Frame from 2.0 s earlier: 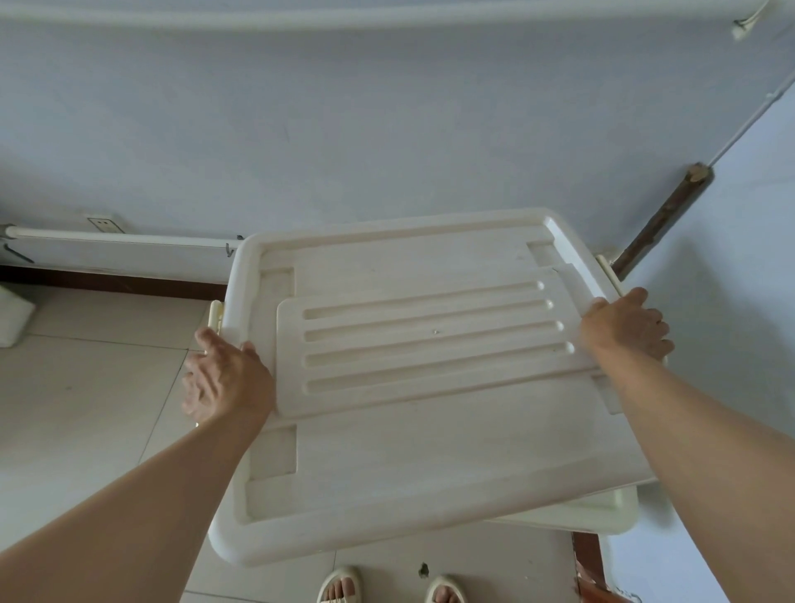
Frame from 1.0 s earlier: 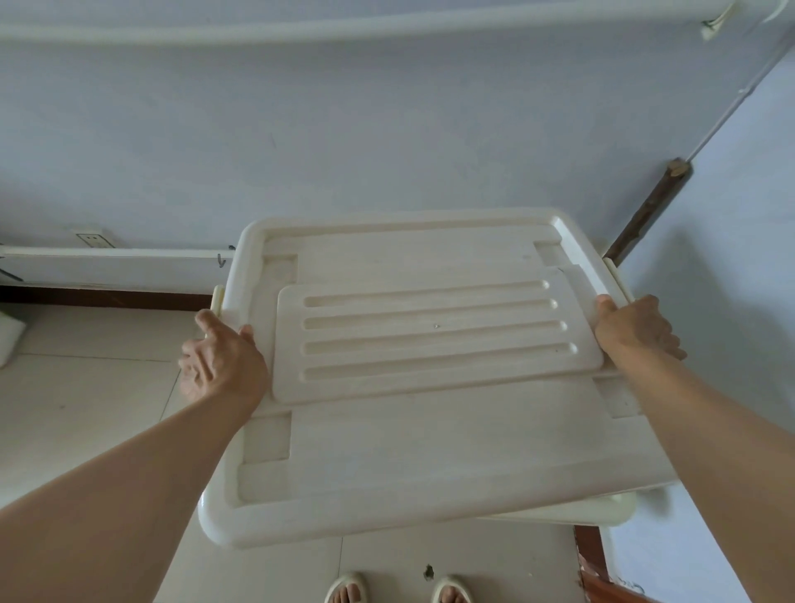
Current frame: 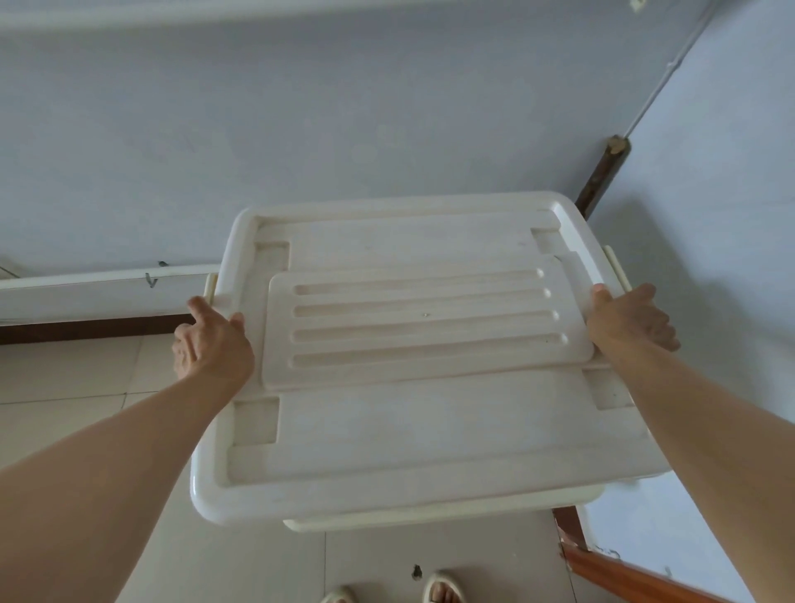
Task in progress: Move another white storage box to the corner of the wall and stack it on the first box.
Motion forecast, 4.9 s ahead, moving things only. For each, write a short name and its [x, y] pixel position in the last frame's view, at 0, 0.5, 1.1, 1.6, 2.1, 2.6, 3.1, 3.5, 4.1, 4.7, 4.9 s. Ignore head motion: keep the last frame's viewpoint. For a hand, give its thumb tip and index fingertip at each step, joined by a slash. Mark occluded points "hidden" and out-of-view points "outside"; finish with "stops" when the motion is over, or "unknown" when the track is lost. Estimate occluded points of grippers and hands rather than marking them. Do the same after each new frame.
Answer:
white storage box with bear print: [425, 344] [426, 343] [420, 331] [421, 325] [415, 315] [418, 316] [439, 325] [430, 329] [435, 326] stops
left hand: [232, 315]/[207, 314] [247, 319]/[206, 305] [279, 337]/[235, 311] [342, 431]/[296, 369] [330, 501]/[342, 443] [313, 491]/[348, 443] [347, 513]/[373, 469] [330, 518]/[356, 475] [333, 512]/[365, 468] [334, 510]/[367, 472] [329, 516]/[363, 476]
right hand: [604, 287]/[639, 302] [603, 296]/[640, 301] [582, 319]/[633, 311] [536, 420]/[574, 368] [557, 483]/[549, 444] [608, 508]/[572, 472] [645, 528]/[601, 497] [625, 551]/[583, 506] [609, 499]/[574, 458] [611, 501]/[576, 460] [605, 505]/[576, 462]

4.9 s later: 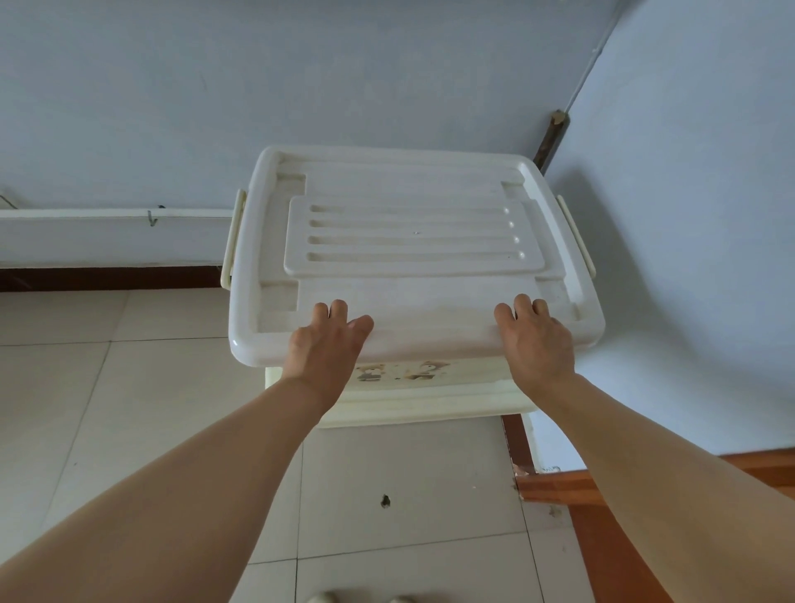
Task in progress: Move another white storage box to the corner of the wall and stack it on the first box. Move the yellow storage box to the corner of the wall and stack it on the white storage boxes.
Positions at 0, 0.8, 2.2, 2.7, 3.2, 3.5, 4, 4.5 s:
left hand: [321, 347]/[348, 320] [360, 348]/[344, 307] outside unknown
right hand: [531, 349]/[511, 319] [474, 364]/[476, 309] outside outside unknown

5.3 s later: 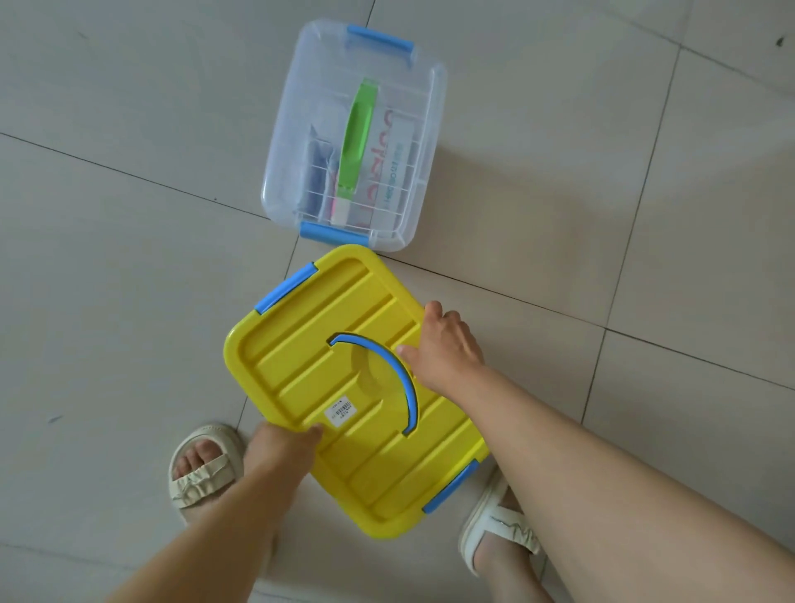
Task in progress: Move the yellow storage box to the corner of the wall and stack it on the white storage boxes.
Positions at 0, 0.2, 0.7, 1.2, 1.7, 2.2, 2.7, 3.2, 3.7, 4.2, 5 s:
yellow-lidded storage box with blue handle: [364, 389] [370, 408] [490, 380] outside hidden hidden hidden hidden hidden hidden hidden
left hand: [320, 422]/[299, 433] [320, 429]/[296, 440] [522, 381]/[460, 378] unknown
right hand: [399, 342]/[429, 316] [423, 363]/[459, 336] [743, 339]/[784, 299] unknown

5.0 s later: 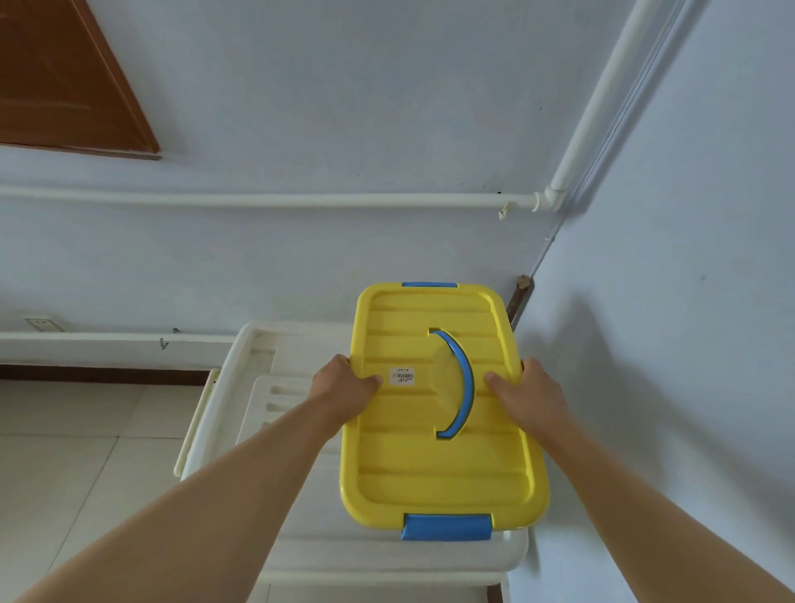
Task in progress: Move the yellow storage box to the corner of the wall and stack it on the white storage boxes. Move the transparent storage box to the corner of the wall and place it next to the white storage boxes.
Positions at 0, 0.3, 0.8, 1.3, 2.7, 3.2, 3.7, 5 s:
yellow-lidded storage box with blue handle: [441, 400] [436, 401] [437, 401] [437, 410] [440, 448] [444, 474] [416, 531] hidden
left hand: [379, 371]/[357, 366] [361, 385]/[350, 393] [360, 384]/[345, 388] [377, 437]/[337, 384] [354, 496]/[360, 423] [386, 534]/[352, 454] outside unknown
right hand: [486, 369]/[513, 365] [514, 388]/[521, 386] [515, 387]/[517, 388] [521, 431]/[534, 387] [531, 541]/[515, 518] [520, 536]/[501, 494] outside unknown

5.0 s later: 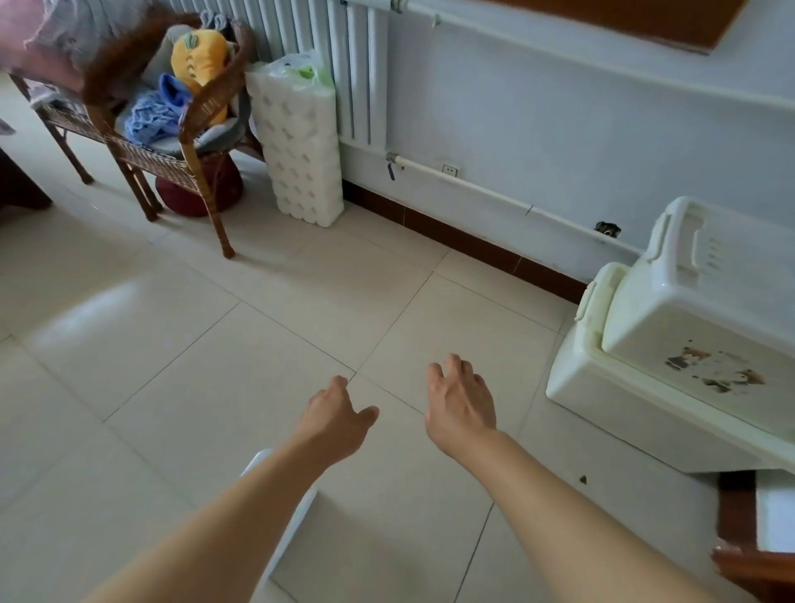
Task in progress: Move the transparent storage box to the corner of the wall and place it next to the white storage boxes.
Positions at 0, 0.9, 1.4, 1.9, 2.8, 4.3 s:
transparent storage box with green handle: [283, 516] [283, 516] [283, 516] [274, 523] [309, 507] [733, 349]
left hand: [371, 402]/[340, 379] [211, 467]/[204, 457] [220, 499]/[224, 478] [235, 495]/[239, 478] [264, 466]/[267, 452] [733, 252]/[704, 255]
right hand: [437, 400]/[435, 379] [261, 485]/[273, 465] [258, 538]/[270, 518] [274, 533]/[307, 505] [319, 533]/[357, 488] outside

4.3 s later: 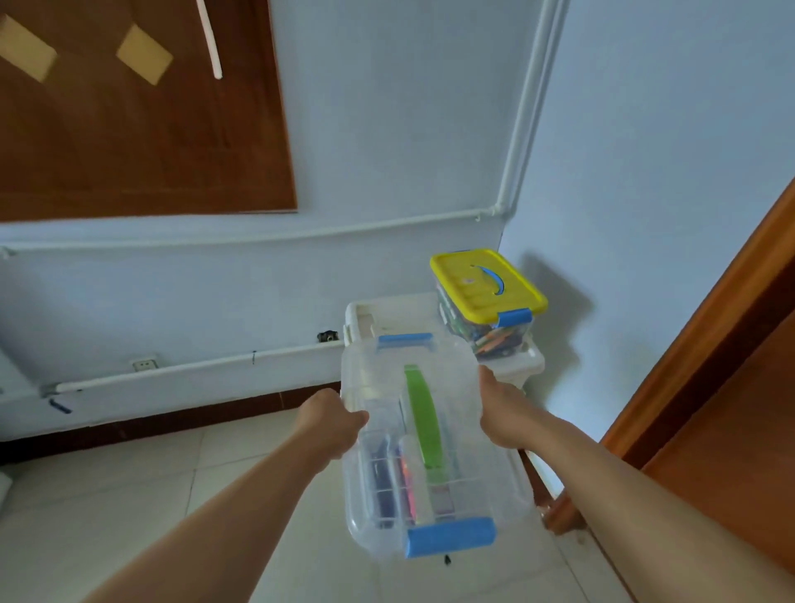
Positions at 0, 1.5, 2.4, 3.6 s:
transparent storage box with green handle: [425, 441] [403, 299] [404, 291] [406, 293]
left hand: [361, 412]/[348, 419] [368, 289]/[359, 293] [411, 322]/[385, 297] [393, 333]/[387, 306]
right hand: [491, 409]/[485, 362] [436, 286]/[433, 273] [438, 327]/[418, 300] [440, 325]/[420, 298]

